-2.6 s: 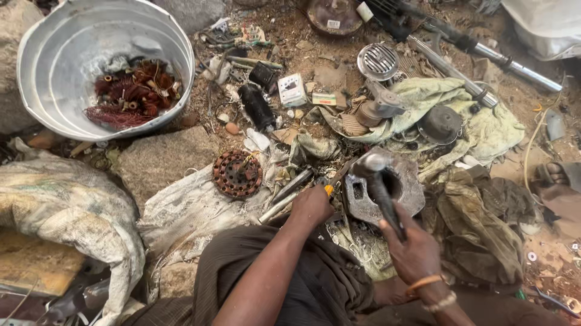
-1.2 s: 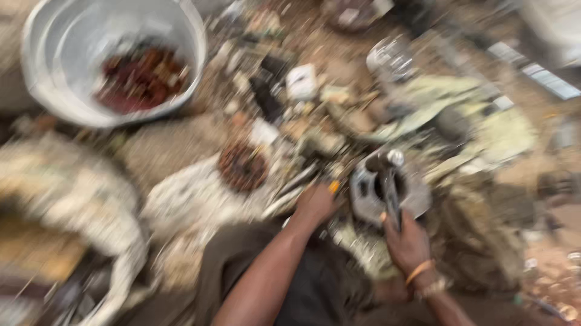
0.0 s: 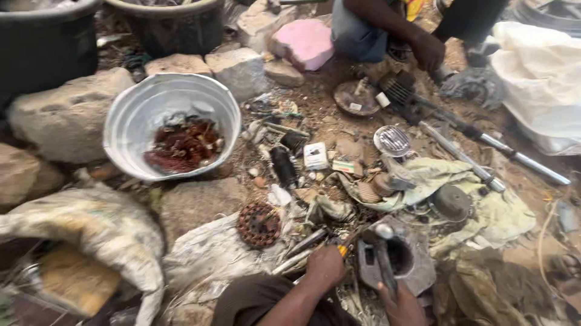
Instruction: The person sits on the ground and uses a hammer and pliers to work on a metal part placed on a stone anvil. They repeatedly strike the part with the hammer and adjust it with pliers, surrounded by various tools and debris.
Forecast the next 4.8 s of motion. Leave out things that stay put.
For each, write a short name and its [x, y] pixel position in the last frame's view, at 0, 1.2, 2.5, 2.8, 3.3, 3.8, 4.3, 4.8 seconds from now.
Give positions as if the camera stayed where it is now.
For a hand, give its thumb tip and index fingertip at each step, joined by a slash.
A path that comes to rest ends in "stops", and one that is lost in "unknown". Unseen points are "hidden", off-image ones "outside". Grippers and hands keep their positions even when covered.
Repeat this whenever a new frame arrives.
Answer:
metal-handled hammer: [385, 261] outside hidden hidden hidden [408, 296] [409, 295] [409, 256]
yellow-handled pliers: [342, 250] [360, 253] [355, 256] [355, 257] [354, 257] [342, 255] stops
small shiny metal part: hidden [395, 235] [380, 239] [380, 240] [384, 240] [363, 236] [364, 246] hidden
left hand: [341, 261]/[336, 258] [349, 265]/[350, 259] [351, 270]/[349, 263] [357, 268]/[352, 261] [354, 267]/[350, 260] [343, 269]/[334, 266] [344, 269]/[335, 258] [347, 271]/[336, 258]
right hand: [379, 276]/[390, 278] [397, 244]/[401, 237] [381, 243]/[389, 231] [381, 244]/[387, 232] [377, 245]/[385, 233] [395, 281]/[408, 267] outside [400, 287]/[416, 275]

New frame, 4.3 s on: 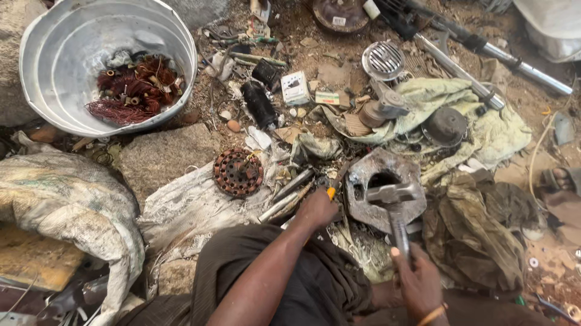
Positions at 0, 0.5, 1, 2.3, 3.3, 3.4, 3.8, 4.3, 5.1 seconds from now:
metal-handled hammer: [398, 222] [398, 184] [377, 195] [419, 171] [385, 194] [400, 180] [435, 173] [477, 184] [404, 280]
right hand: [397, 252]/[399, 249] [390, 216]/[406, 202] [375, 217]/[386, 214] [413, 208]/[425, 215] [385, 215]/[397, 223] [400, 212]/[409, 219] [402, 202]/[412, 201] [444, 223]/[446, 227] [371, 186]/[375, 176]

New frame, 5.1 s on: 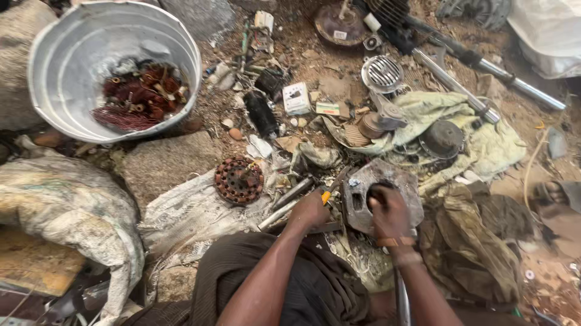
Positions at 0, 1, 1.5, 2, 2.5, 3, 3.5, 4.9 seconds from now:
yellow-handled pliers: [326, 197] [334, 183] [326, 175] [306, 161] [330, 167] [340, 188] [340, 186] [345, 189]
small shiny metal part: [354, 182] [373, 165] hidden hidden hidden [384, 175] [379, 167] [382, 169]
left hand: [323, 215]/[319, 193] [339, 188]/[336, 177] [327, 190]/[322, 168] [312, 172]/[300, 160] [337, 177]/[329, 158] [350, 191]/[343, 182] [346, 190]/[341, 180] [358, 198]/[352, 189]
right hand: [370, 196]/[373, 186] [365, 173]/[371, 160] [352, 204]/[352, 195] [315, 106]/[307, 20] [374, 208]/[376, 198] [372, 191]/[385, 168] [377, 185]/[383, 166] [376, 182]/[386, 161]

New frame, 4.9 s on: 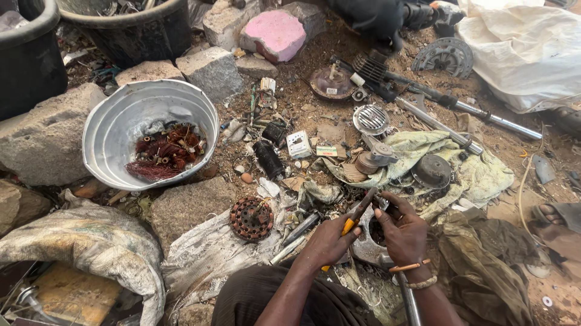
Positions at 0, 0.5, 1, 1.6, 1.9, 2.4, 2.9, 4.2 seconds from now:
metal-handled hammer: [404, 290] [404, 290] [404, 282] [387, 254] [397, 280] [402, 302] [402, 302] [399, 271]
yellow-handled pliers: [350, 224] [338, 228] [340, 235] stops
small shiny metal part: [380, 202] [354, 207] [356, 216] hidden hidden hidden hidden [359, 221]
left hand: [361, 231]/[356, 223] [339, 241]/[334, 234] [344, 249]/[330, 236] [341, 253]/[331, 236] [343, 250]/[332, 239] [342, 250]/[334, 245] [341, 248]/[335, 245] [339, 249]/[332, 237]
right hand: [376, 215]/[383, 195] [374, 230]/[386, 210] [396, 295]/[397, 307] [393, 277]/[405, 268] [402, 290]/[412, 282] [355, 221]/[358, 210] [355, 223]/[361, 214] [396, 301]/[397, 294]

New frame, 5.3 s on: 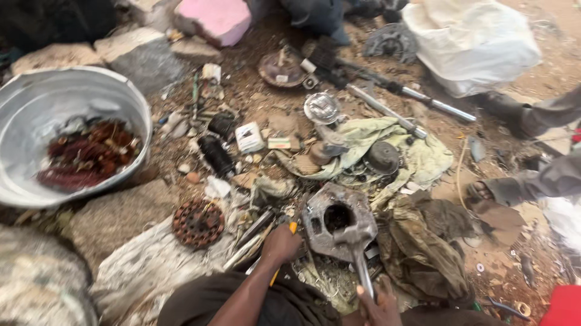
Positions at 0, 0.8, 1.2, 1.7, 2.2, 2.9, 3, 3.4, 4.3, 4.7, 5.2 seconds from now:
metal-handled hammer: [360, 264] hidden hidden [371, 296] [371, 296] [352, 243] [344, 234] [337, 227] [328, 225] [336, 226] [343, 227]
yellow-handled pliers: [293, 226] [317, 238] [316, 234] [312, 236] [304, 227] [290, 229] [290, 230] [292, 228] stops
left hand: [297, 237]/[290, 232] [322, 247]/[318, 245] [320, 243]/[316, 238] [317, 250]/[315, 252] [306, 237]/[302, 232] [295, 242]/[284, 236] [294, 243]/[285, 236] [297, 240]/[287, 239] [296, 239]/[288, 230] [298, 236]/[292, 232] [299, 235]/[294, 236]
right hand: [359, 280]/[368, 280] [336, 217]/[340, 209] [334, 218]/[337, 206] [348, 217]/[342, 201] [332, 220]/[341, 207] [349, 268]/[355, 254] [341, 254]/[352, 236] [336, 246]/[350, 227] [334, 247]/[341, 223] [342, 250]/[347, 224] [345, 245]/[356, 224]

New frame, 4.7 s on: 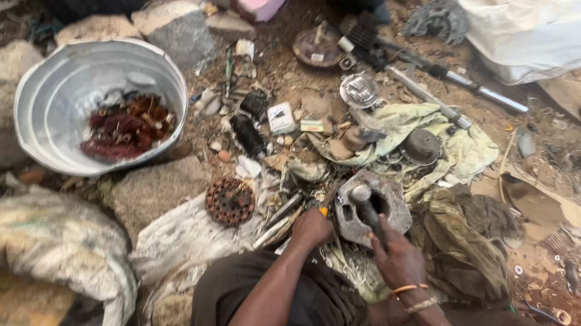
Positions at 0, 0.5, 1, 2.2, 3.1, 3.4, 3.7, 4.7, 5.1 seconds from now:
metal-handled hammer: [370, 216] [379, 217] [390, 265] hidden [389, 256] [389, 256] [389, 256] [399, 278] [439, 294]
yellow-handled pliers: [323, 211] [324, 211] [326, 212] [301, 173] [353, 204] [333, 195] [335, 197] [273, 215] [273, 215]
left hand: [327, 222]/[319, 218] [328, 221]/[322, 222] [329, 221]/[324, 221] [314, 174]/[313, 176] [365, 207]/[357, 202] [344, 197]/[341, 176] [345, 199]/[336, 194] [369, 290]/[362, 281] [429, 311]/[417, 293]
right hand: [372, 240]/[379, 213] [376, 235]/[389, 215] [389, 274]/[388, 279] [317, 98]/[313, 74] [434, 176]/[444, 165] [288, 226]/[292, 206] [341, 260]/[344, 239] [380, 320]/[385, 283] [411, 309]/[409, 287]

